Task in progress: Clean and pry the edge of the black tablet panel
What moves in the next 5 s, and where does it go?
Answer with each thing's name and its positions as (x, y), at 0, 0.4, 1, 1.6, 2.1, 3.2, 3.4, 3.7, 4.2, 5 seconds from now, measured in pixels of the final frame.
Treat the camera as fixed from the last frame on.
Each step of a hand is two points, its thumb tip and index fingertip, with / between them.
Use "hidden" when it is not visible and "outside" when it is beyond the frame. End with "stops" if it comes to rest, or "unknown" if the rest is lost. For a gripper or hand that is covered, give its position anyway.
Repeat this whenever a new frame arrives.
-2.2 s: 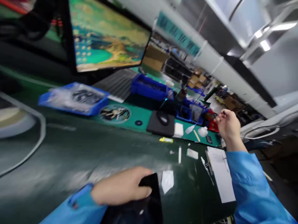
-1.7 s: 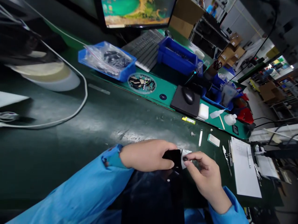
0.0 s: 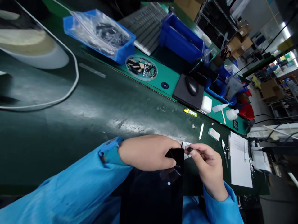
small black cleaning wad: (190, 149) (188, 152) (189, 152) (190, 152) hidden (186, 156) (185, 160) (186, 159) (186, 157) (219, 148)
left hand: (173, 162)/(171, 162) (173, 163)/(170, 162) (173, 163)/(171, 160) (174, 164)/(172, 162) (172, 162)/(171, 161) (173, 164)/(170, 164) (173, 164)/(170, 164) (174, 163)/(171, 162) (174, 164)/(171, 165) (174, 166)/(174, 167)
right hand: (190, 151)/(191, 146) (188, 155)/(190, 146) (183, 151)/(178, 151) (191, 151)/(188, 149) (185, 153)/(178, 148) (187, 154)/(185, 155) (187, 160)/(186, 160) (184, 158)/(182, 161) (189, 154)/(187, 155) (220, 144)/(218, 146)

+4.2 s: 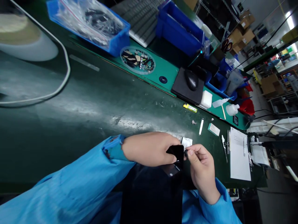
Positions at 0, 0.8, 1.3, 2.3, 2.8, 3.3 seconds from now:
black tablet panel: (153, 186) (153, 186) (155, 187) hidden hidden (169, 166)
small black cleaning wad: (186, 152) (220, 142) (221, 143) (276, 109) outside hidden
left hand: (174, 159)/(171, 160) (174, 161)/(174, 162) (175, 166)/(176, 164) unknown
right hand: (189, 149)/(187, 150) (221, 139)/(219, 141) (219, 138)/(216, 145) (287, 108)/(278, 106) outside outside

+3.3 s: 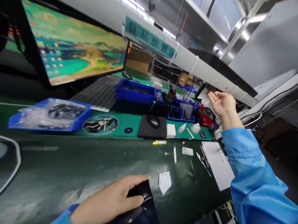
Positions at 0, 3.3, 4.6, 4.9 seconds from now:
black tablet panel: (137, 210) (120, 181) (135, 160) (133, 163)
gray utility knife: (204, 156) hidden (173, 173) (157, 188)
left hand: (150, 200)/(146, 201) (100, 204)/(98, 181) (127, 179)/(128, 159) (129, 184)/(124, 164)

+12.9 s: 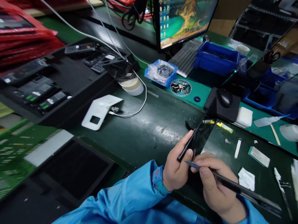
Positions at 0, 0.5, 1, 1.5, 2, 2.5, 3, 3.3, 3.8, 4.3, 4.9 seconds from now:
gray utility knife: (229, 184) (228, 185) (218, 183) (220, 179) stops
right hand: (201, 169)/(195, 167) (197, 173)/(193, 167) (187, 171)/(185, 170) (186, 171)/(184, 170) (187, 170)/(186, 169) stops

